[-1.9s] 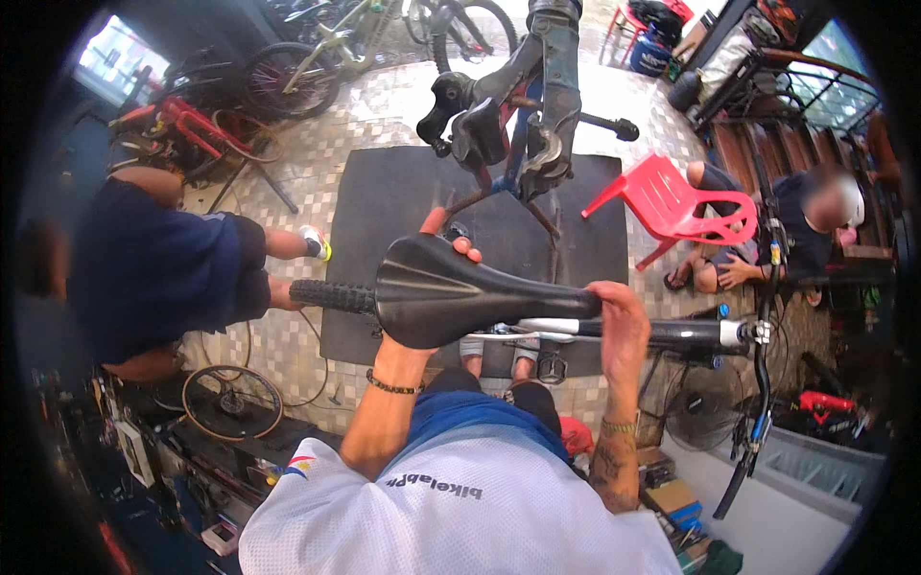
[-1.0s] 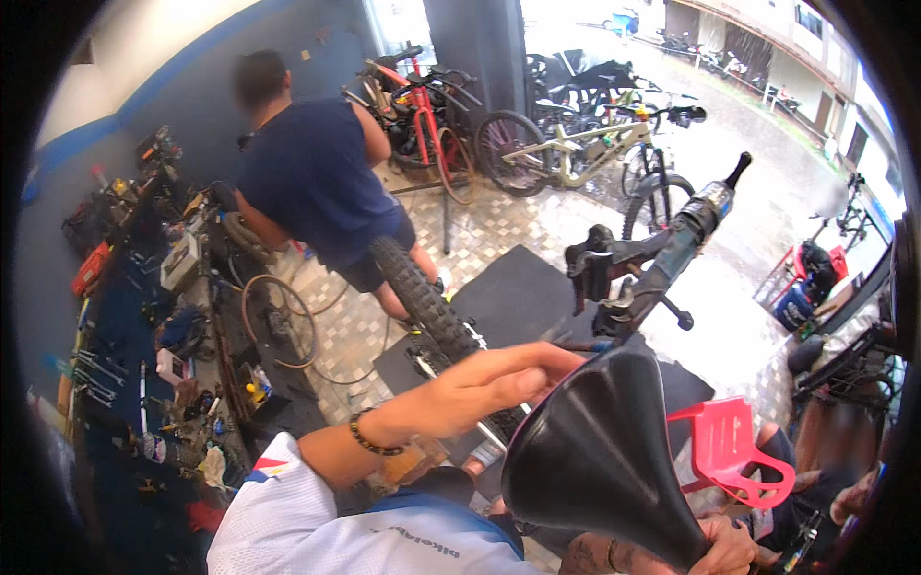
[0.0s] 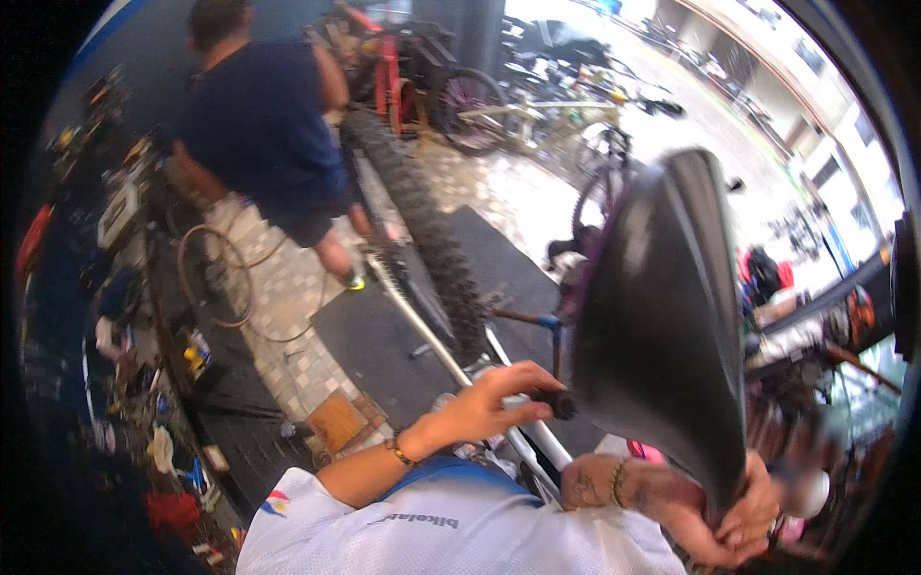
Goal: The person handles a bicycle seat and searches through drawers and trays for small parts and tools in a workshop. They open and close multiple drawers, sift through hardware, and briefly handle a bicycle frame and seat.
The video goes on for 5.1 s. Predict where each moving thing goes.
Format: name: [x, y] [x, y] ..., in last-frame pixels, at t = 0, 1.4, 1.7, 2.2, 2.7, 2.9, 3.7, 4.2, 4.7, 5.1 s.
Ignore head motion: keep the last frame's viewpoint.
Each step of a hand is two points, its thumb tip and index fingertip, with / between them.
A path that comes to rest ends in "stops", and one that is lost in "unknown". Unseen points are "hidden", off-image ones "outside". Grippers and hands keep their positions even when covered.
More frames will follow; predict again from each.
silver and black mountain bike: [532, 431] [552, 376] [564, 356] [532, 394] [534, 401] [535, 403] [496, 338] [526, 379] [537, 397] [536, 386]
left hand: [547, 414]/[558, 388] [381, 134]/[391, 128] [539, 272]/[550, 253] [545, 225]/[551, 215] [539, 224]/[541, 218] [525, 268]/[525, 262] [511, 263]/[506, 263] [532, 276]/[525, 276] [510, 219]/[530, 207] [529, 243]/[566, 234]
right hand: [758, 549]/[727, 539] [778, 478]/[787, 461] [771, 485]/[774, 464] [770, 427]/[724, 448] [767, 413]/[725, 438] [762, 419]/[718, 441] [740, 468]/[698, 475] [742, 465]/[731, 461] [733, 471]/[746, 411] outside

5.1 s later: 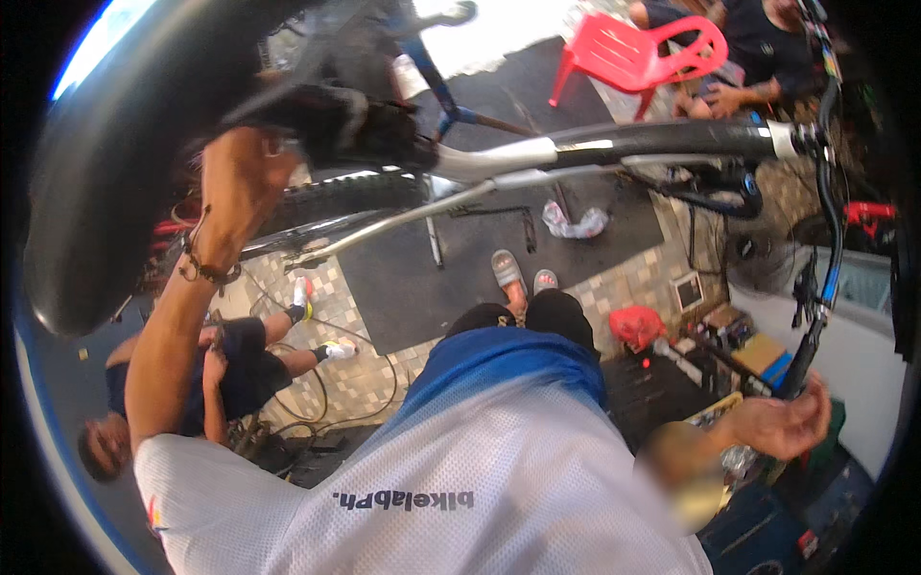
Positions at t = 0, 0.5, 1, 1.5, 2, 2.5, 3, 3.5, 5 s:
silver and black mountain bike: [504, 158] [592, 196] [628, 190] [588, 177] [499, 487] stops
black chain guide with bash guard: hidden hidden hidden hidden hidden [427, 191] [425, 181] [511, 277] [500, 531]
small wooden stool: [481, 352] [481, 352] [481, 352] [481, 352] [481, 352] [492, 358] [494, 357] [479, 369] [470, 451]
left hand: [282, 154]/[281, 104] [202, 134]/[277, 161] [243, 94]/[292, 107] [229, 127]/[244, 122] [388, 323]/[384, 317] [423, 220]/[417, 214] [421, 199]/[415, 189] [504, 266]/[500, 268] [492, 527]/[508, 530]
right hand: [812, 389]/[825, 378] [762, 392]/[779, 372] [794, 391]/[802, 377] [796, 402]/[800, 388] [523, 376]/[534, 372] [468, 354]/[496, 369] [471, 356]/[494, 373] [470, 342]/[489, 359] [456, 549]/[459, 557]

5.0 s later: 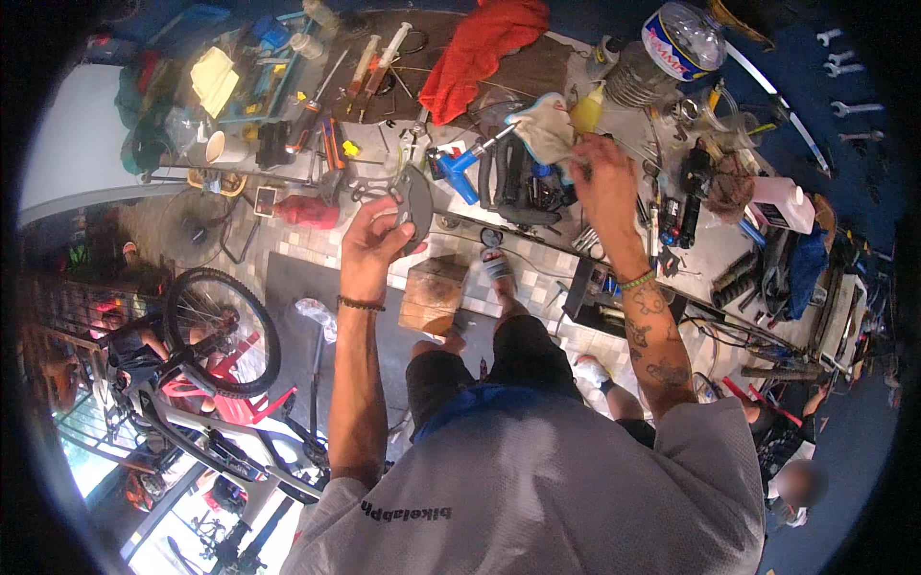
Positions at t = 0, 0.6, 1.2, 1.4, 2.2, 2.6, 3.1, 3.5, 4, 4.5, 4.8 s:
black chain guide with bash guard: [409, 204] hidden hidden hidden [440, 336] [428, 310] [428, 312] [445, 305] [444, 304] stops
beige cloth with blue edging: [548, 129] [408, 227] [395, 281] [399, 289] [581, 243] [607, 237] stops
dark grey rubber frame protector: [530, 216] [530, 216] [530, 216] [530, 216] [530, 216] [525, 217] [523, 215] [529, 212] [529, 206] [509, 172] [470, 177]
left hand: [407, 228]/[396, 199] [434, 291]/[409, 234] [406, 328]/[401, 297] [396, 363]/[393, 346] [405, 351]/[411, 361] [404, 337]/[422, 341] [404, 339]/[423, 343] [420, 335]/[437, 341] [420, 334]/[437, 340] [418, 330]/[437, 336] [415, 327]/[433, 332]
right hand: [571, 165]/[583, 142] [414, 222]/[431, 187] [397, 300]/[405, 260] [401, 298]/[411, 278] [585, 258]/[609, 240] [551, 246]/[539, 237] [547, 242]/[539, 231] [543, 237]/[543, 230] [543, 227]/[543, 221] [530, 185]/[524, 175] [534, 197]/[529, 186]

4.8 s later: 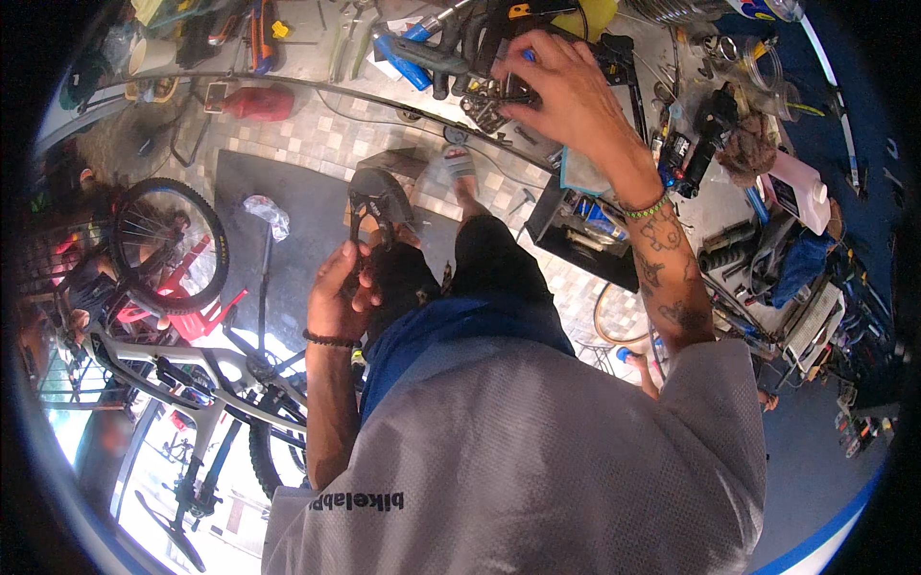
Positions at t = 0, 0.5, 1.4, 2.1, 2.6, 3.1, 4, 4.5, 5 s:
black chain guide with bash guard: [374, 208] [384, 207] [389, 214] [382, 204] [402, 242] [464, 254] [585, 286] [596, 296] [587, 316]
black bag with blue cloth: [794, 262] [794, 262] [794, 262] [794, 262] [794, 262] [802, 276] [825, 301] [798, 282] [811, 312]
left hand: [341, 242]/[364, 248] [349, 239]/[369, 246] [353, 244]/[375, 252] [352, 237]/[371, 243] [371, 268]/[387, 275] [432, 276]/[442, 282] [568, 316]/[569, 318] [578, 329]/[581, 330] [571, 350]/[574, 349]
right hand: [511, 92]/[507, 77] [546, 66]/[538, 55] [552, 102]/[534, 98] [596, 130]/[585, 106] [622, 271]/[628, 255] [762, 270]/[803, 291] [817, 321]/[825, 318] [784, 295]/[799, 298] [790, 203]/[820, 180]

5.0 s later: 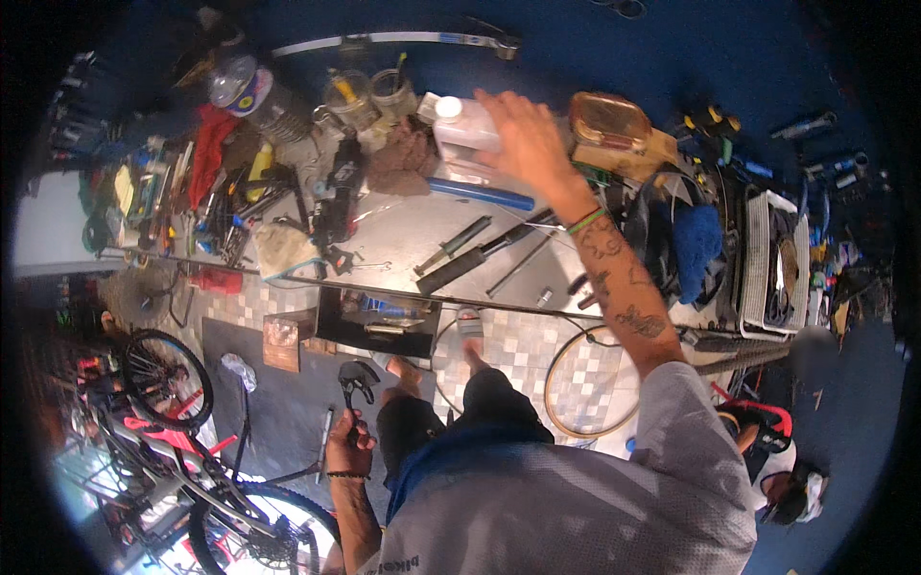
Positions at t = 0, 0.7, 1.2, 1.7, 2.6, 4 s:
black chain guide with bash guard: [355, 384] [349, 409] [348, 401] [346, 412] stops
pink plastic jug with white cap: [468, 126] [529, 119] stops
clear plastic cup with green brush: [391, 91] [391, 91] [390, 95] [399, 118] [398, 100] [398, 100]
brown rag: [401, 160] [401, 160] [401, 160] [401, 160] [428, 163] [433, 166]
left hand: [341, 415]/[354, 417] [340, 436]/[352, 437] [338, 428]/[351, 430] [339, 439]/[352, 440] stops
right hand: [483, 156]/[484, 98] [557, 121]/[543, 78] [411, 131]/[412, 104] [414, 136]/[415, 126] [450, 152]/[445, 124] [400, 386]/[406, 380]

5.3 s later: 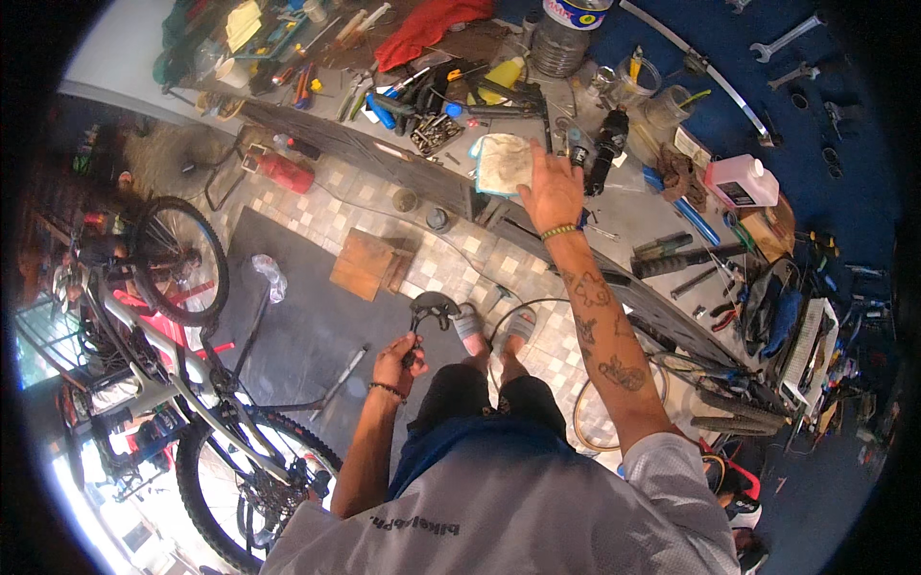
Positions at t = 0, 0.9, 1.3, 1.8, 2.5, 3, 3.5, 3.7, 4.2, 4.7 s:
black chain guide with bash guard: [429, 313] [407, 333] [419, 312] [506, 345] [546, 376] [527, 315] [559, 329] [569, 331] [578, 335] [557, 350]
beige cloth with blue edging: [502, 164] [704, 246] [705, 212] [611, 213] hidden hidden hidden hidden hidden hidden
black drawer with tubs of bolts: [655, 313] [655, 313] [655, 313] [655, 313] [650, 325] [643, 317] [624, 328] [629, 332] [632, 365] [629, 346]
left hand: [406, 335]/[416, 341] [389, 352]/[399, 356] [399, 333]/[409, 338] [489, 373]/[493, 373] [537, 397]/[536, 397] [518, 332]/[520, 329] [552, 348]/[561, 341] [560, 349]/[570, 343] [565, 359]/[572, 353] [551, 364]/[564, 351]
right hand: [522, 181]/[527, 158] [735, 229]/[739, 224] [724, 196]/[730, 186] [629, 327]/[622, 319] [658, 308]/[648, 306] [662, 316]/[651, 308] [592, 404]/[601, 376] [622, 428]/[628, 406] [625, 401]/[637, 399] [622, 406]/[634, 402]

